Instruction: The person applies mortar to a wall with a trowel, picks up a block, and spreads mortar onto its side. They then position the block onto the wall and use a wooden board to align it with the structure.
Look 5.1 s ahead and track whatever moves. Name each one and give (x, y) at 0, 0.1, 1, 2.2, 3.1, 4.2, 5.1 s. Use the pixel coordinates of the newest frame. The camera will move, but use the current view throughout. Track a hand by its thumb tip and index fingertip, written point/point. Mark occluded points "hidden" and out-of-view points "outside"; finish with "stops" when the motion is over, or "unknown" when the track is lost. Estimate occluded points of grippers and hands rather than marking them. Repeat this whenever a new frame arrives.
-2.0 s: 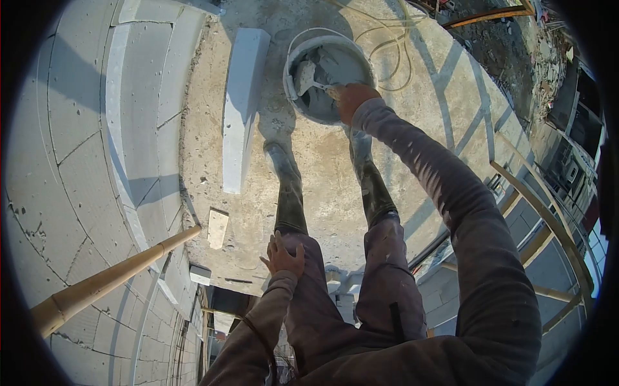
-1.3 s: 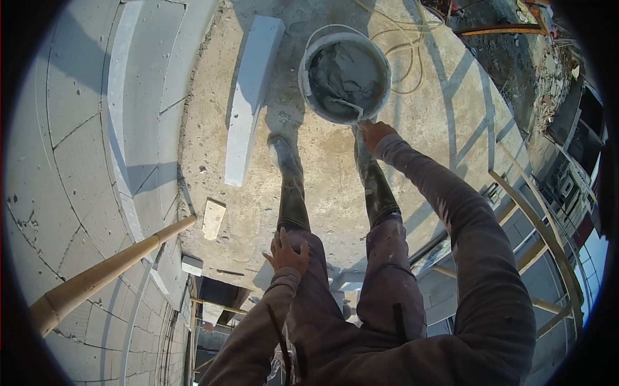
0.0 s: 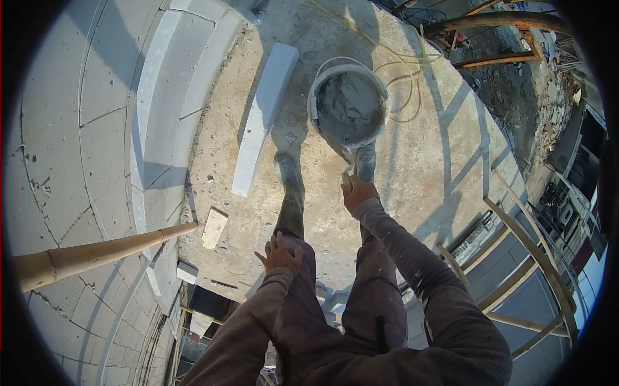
metal trowel with wooden handle: (346, 157) (345, 162) (183, 18) (192, 145) outside (373, 133) (340, 146)
left hand: (298, 250)/(277, 233) (299, 249)/(277, 233) (284, 255)/(263, 243) unknown
right hand: (344, 185)/(352, 182) (348, 190)/(353, 193) (184, 51)/(194, 43) (213, 156)/(209, 145) outside (386, 167)/(390, 160) (341, 175)/(347, 172)

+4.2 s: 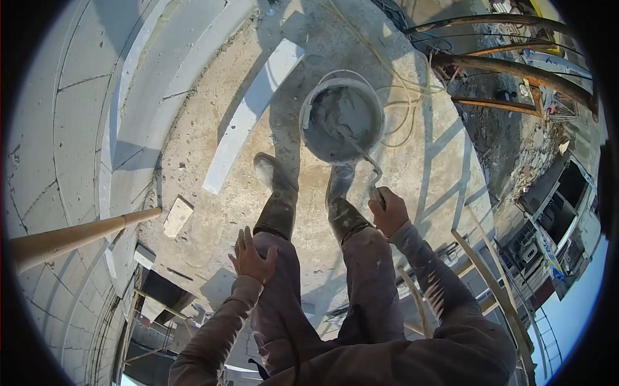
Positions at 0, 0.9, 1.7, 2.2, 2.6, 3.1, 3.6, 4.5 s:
metal trowel with wooden handle: (366, 159) (326, 163) (187, 13) (158, 2) (117, 86) (174, 34) (186, 3) (242, 36)
left hand: (273, 248)/(244, 227) (288, 268)/(264, 250) (269, 261)/(243, 246) unknown
right hand: (372, 196)/(377, 189) (321, 193)/(328, 191) (200, 61)/(217, 42) (186, 25)/(195, 11) (146, 108)/(149, 94) (179, 72)/(187, 63) (199, 14)/(195, 25) (238, 73)/(243, 69)

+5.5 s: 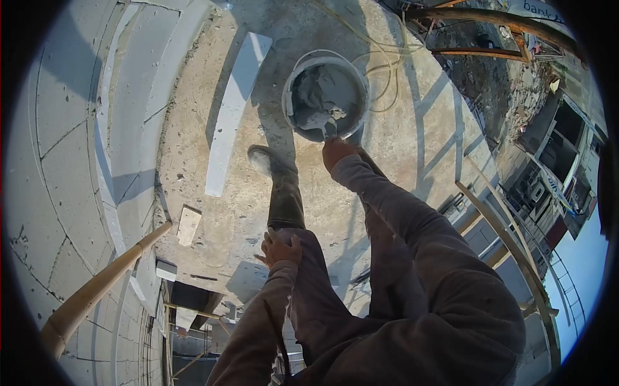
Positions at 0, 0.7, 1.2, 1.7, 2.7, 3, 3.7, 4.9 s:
metal trowel with wooden handle: (324, 122) (340, 142) hidden outside outside (193, 30) (130, 52) (339, 136)
left hand: (294, 239)/(268, 229) (302, 231)/(274, 224) (303, 229)/(274, 224) (308, 231)/(280, 229) (301, 231)/(272, 225) (299, 232)/(272, 227) (292, 240)/(268, 235) (296, 240)/(271, 233)
right hand: (333, 151)/(338, 144) (352, 173)/(351, 176) outside unknown

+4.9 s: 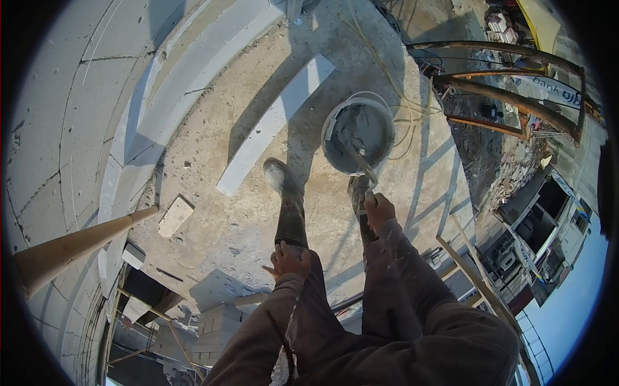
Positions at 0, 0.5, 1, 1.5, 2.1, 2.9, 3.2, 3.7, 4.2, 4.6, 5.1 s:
metal trowel with wooden handle: (366, 170) (346, 174) (198, 129) (145, 151) (176, 77) (160, 122) (136, 141) (218, 7) (130, 95) (225, 11) (407, 16)
left hand: (306, 255)/(281, 243) (308, 254)/(282, 244) (302, 256)/(276, 248) (298, 261)/(273, 253) stops
right hand: (366, 200)/(371, 200) (348, 201)/(352, 204) (227, 160)/(232, 146) (185, 160)/(183, 151) (208, 102)/(211, 90) (193, 148)/(195, 135) (191, 153)/(182, 137) (259, 48)/(265, 30) (189, 103)/(189, 89) (268, 60)/(276, 41) (379, 55)/(388, 49)

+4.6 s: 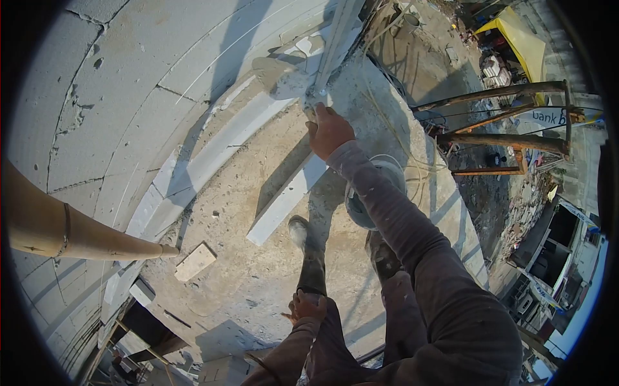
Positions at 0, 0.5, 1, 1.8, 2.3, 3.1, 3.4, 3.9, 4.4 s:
metal trowel with wooden handle: (294, 83) (413, 89) (388, 58) (372, 44) (412, 166) (382, 205) hidden hidden hidden
long white concrete block: (292, 191) (292, 191) (292, 191) (292, 191) (292, 191) (301, 184) (301, 186) (323, 265) (515, 148)
left hand: (322, 299)/(298, 290) (326, 290)/(300, 281) (334, 281)/(307, 273) unknown
right hand: (316, 125)/(322, 110) (394, 122)/(399, 117) (380, 87)/(387, 82) (373, 73)/(378, 64) (412, 200)/(417, 190) (289, 192)/(284, 185) (287, 201)/(279, 193) (362, 309)/(310, 278) unknown

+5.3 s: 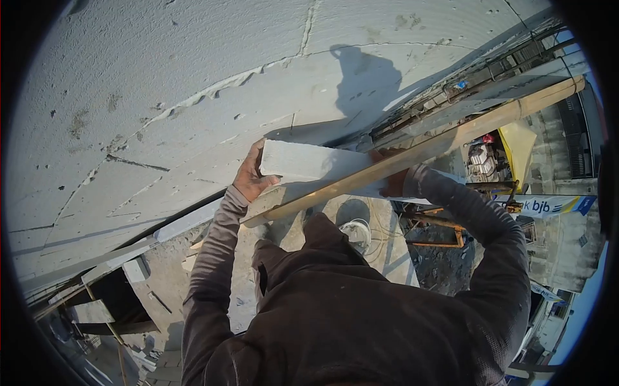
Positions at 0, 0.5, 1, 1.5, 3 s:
long white concrete block: (334, 166) (292, 163) (280, 162) (276, 158) (296, 159)
left hand: (284, 183)/(272, 140) (251, 195)/(223, 144) (246, 205)/(198, 139) (258, 208)/(199, 128) (229, 226)/(205, 220)
right hand: (384, 188)/(373, 155) (349, 167)/(334, 139) (344, 157)/(333, 134) (335, 159)/(329, 137) (335, 156)/(320, 139)

